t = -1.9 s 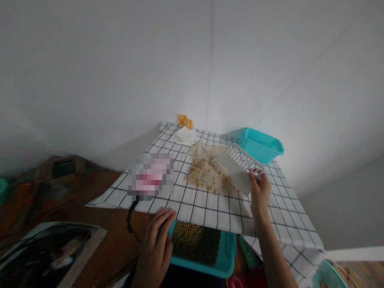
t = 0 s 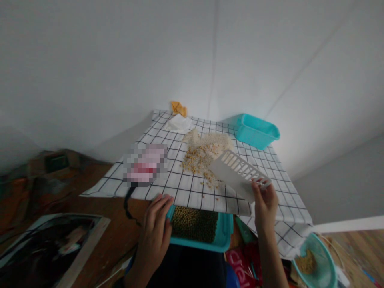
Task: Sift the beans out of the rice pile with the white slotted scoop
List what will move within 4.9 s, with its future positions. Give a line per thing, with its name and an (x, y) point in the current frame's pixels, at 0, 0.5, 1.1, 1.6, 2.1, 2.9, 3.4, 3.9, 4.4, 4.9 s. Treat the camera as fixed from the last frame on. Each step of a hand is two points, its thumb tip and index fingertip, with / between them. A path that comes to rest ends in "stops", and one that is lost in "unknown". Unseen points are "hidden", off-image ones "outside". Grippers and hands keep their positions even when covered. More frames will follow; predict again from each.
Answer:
white slotted scoop: (239, 174) (230, 176) (230, 177) (228, 179) (228, 182) (224, 183) (230, 184) (233, 136) (193, 130) (198, 138)
right hand: (254, 184)/(254, 185) (245, 185)/(245, 185) (247, 185)/(246, 185) (243, 188)/(243, 186) (244, 189)/(243, 189) (241, 189)/(240, 189) (248, 189)/(248, 187) (244, 138)/(245, 134) (204, 119)/(201, 117) unknown

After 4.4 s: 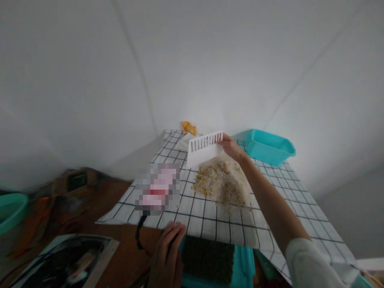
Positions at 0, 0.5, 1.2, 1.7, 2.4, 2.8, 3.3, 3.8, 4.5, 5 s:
white slotted scoop: (204, 149) (209, 157) (215, 168) (253, 170) (245, 213) (248, 210) (233, 206) (225, 195) (220, 193) (228, 206)
pile of rice and beans: (223, 181) (223, 181) (231, 183) (226, 173) stops
left hand: (174, 252)/(185, 229) (173, 253)/(185, 230) (175, 251)/(186, 229) (179, 250)/(187, 227) (179, 251)/(188, 228) (179, 251)/(188, 228) (178, 252)/(188, 229) (178, 253)/(189, 229) (180, 242)/(182, 205) (191, 243)/(205, 222)

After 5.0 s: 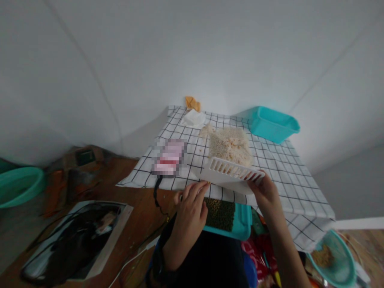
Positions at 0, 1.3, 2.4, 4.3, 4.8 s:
white slotted scoop: (232, 174) (294, 201) (290, 208) (279, 205) (271, 203)
teal tray of beans: (221, 218) (219, 221) (222, 234) hidden hidden
left hand: (199, 202)/(211, 186) (207, 235)/(213, 238) (216, 263)/(216, 262) unknown
right hand: (248, 181)/(247, 177) (307, 217)/(308, 216) (304, 225)/(306, 220) (295, 219)/(297, 208) (290, 215)/(291, 207)

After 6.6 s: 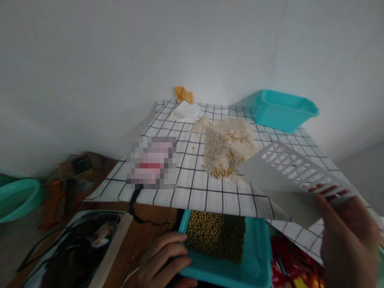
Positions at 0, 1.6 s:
right hand: (315, 194)/(316, 188) (313, 207)/(315, 199)

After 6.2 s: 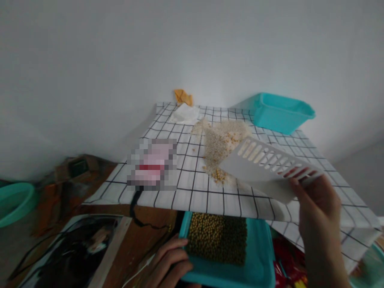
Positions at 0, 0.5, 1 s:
white slotted scoop: (268, 166) (261, 166) (247, 170)
right hand: (289, 175)/(293, 173) (282, 175)/(285, 170) (269, 174)/(271, 168)

